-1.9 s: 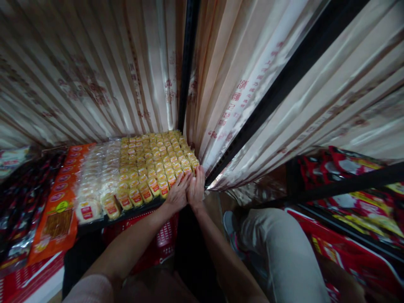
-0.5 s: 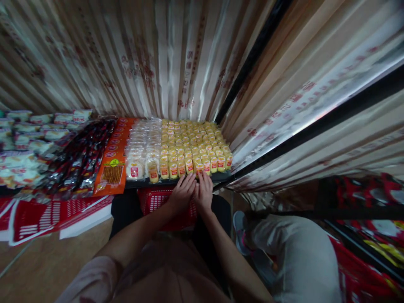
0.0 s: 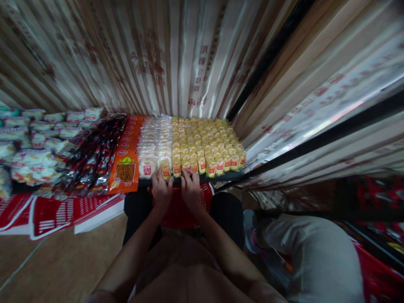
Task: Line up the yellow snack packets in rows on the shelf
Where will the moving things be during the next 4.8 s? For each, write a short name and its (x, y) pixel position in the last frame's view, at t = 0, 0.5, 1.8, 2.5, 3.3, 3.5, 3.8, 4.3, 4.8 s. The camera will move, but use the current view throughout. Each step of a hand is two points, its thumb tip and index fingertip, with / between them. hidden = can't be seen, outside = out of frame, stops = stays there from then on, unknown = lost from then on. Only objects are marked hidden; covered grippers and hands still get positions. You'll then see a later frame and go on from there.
small yellow snack packet with red label: (165, 170) (165, 170) (195, 169) (196, 170) (198, 167) stops
left hand: (170, 177)/(162, 168) (169, 176)/(160, 167) (202, 174)/(200, 171) (202, 174)/(201, 175) (198, 177)/(198, 172) (190, 175)/(184, 162) (190, 172)/(188, 159) (196, 174)/(196, 163) (202, 182)/(211, 175)
right hand: (185, 178)/(182, 169) (188, 179)/(185, 169) (209, 186)/(206, 176) (211, 180)/(210, 171) (209, 165)/(220, 158) (206, 164)/(220, 158) (205, 162)/(221, 156) (209, 162)/(222, 157) (224, 171)/(228, 161)

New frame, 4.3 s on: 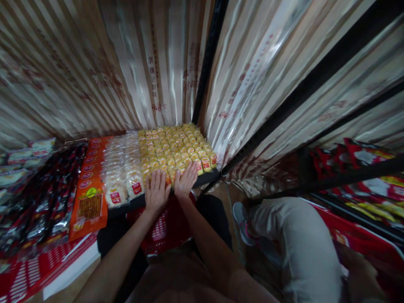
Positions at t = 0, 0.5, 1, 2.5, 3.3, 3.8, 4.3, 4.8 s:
left hand: (169, 188)/(167, 175) (176, 194)/(184, 184) (187, 196)/(193, 185) (184, 192)/(191, 181) (161, 210)/(169, 200) (167, 200)/(170, 188) (172, 193)/(174, 183) (172, 191)/(175, 180)
right hand: (180, 171)/(192, 163) (195, 177)/(198, 165) (201, 173)/(208, 163) (207, 159)/(216, 153) (169, 190)/(169, 177) (171, 184)/(176, 174) (184, 186)/(190, 175) (185, 185)/(190, 178)

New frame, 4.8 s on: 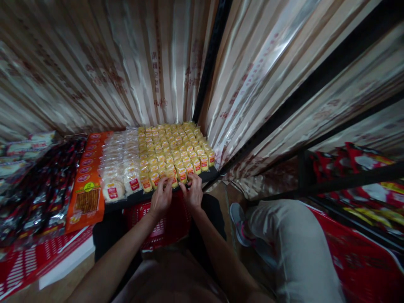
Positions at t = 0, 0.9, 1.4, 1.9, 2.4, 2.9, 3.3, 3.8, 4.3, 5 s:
left hand: (170, 188)/(173, 178) (172, 186)/(176, 177) (179, 187)/(187, 178) (180, 187)/(187, 177) (186, 189)/(191, 178) (189, 186)/(193, 174) (189, 186)/(193, 175) (188, 186)/(193, 175) (188, 185)/(192, 175) (181, 195)/(187, 186)
right hand: (183, 182)/(187, 175) (186, 184)/(184, 177) (188, 188)/(184, 178) (195, 180)/(194, 171) (195, 180)/(192, 171) (196, 168)/(204, 158) (207, 161)/(217, 154) (204, 156)/(213, 150) (208, 160)/(215, 152) (194, 186)/(194, 176)

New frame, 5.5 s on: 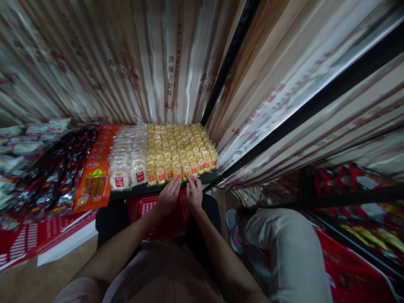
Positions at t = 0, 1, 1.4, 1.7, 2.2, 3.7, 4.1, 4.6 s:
left hand: (177, 194)/(181, 184) (174, 192)/(181, 183) (173, 193)/(182, 182) (173, 193)/(182, 182) (167, 195)/(173, 183) (167, 178)/(166, 165) (167, 178)/(167, 166) (126, 153)/(123, 141)
right hand: (190, 184)/(186, 175) (189, 181)/(189, 171) (192, 175)/(198, 165) (192, 175)/(199, 164) (179, 182)/(183, 170) (176, 170)/(181, 159) (177, 170)/(181, 158) (130, 146)/(134, 138)

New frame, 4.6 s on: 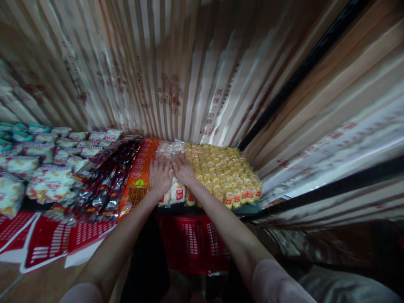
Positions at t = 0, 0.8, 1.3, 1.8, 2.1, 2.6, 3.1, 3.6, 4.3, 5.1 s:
left hand: (172, 171)/(169, 159) (168, 161)/(167, 153) (176, 182)/(176, 172) (169, 210)/(174, 199) (140, 228)/(150, 217) (60, 190)/(69, 180) (55, 194)/(68, 184) (36, 236)/(52, 219) outside/(6, 247) outside
right hand: (175, 164)/(177, 156) (171, 155)/(174, 148) (177, 179)/(176, 172) (172, 209)/(173, 198) (150, 230)/(152, 216) (105, 201)/(112, 193) (96, 211)/(106, 202) (76, 267)/(97, 245) outside/(51, 273) (34, 184)/(41, 169)

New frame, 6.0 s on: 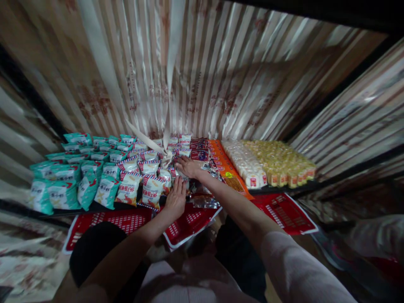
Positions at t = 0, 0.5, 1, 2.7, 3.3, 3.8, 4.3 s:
left hand: (182, 199)/(186, 184) (180, 196)/(186, 182) (177, 198)/(178, 196) (128, 194)/(127, 192) (142, 197)/(135, 198) (141, 194)/(136, 195) (142, 193)/(136, 196)
right hand: (177, 166)/(177, 161) (176, 156)/(177, 153) (158, 165)/(158, 164) unknown

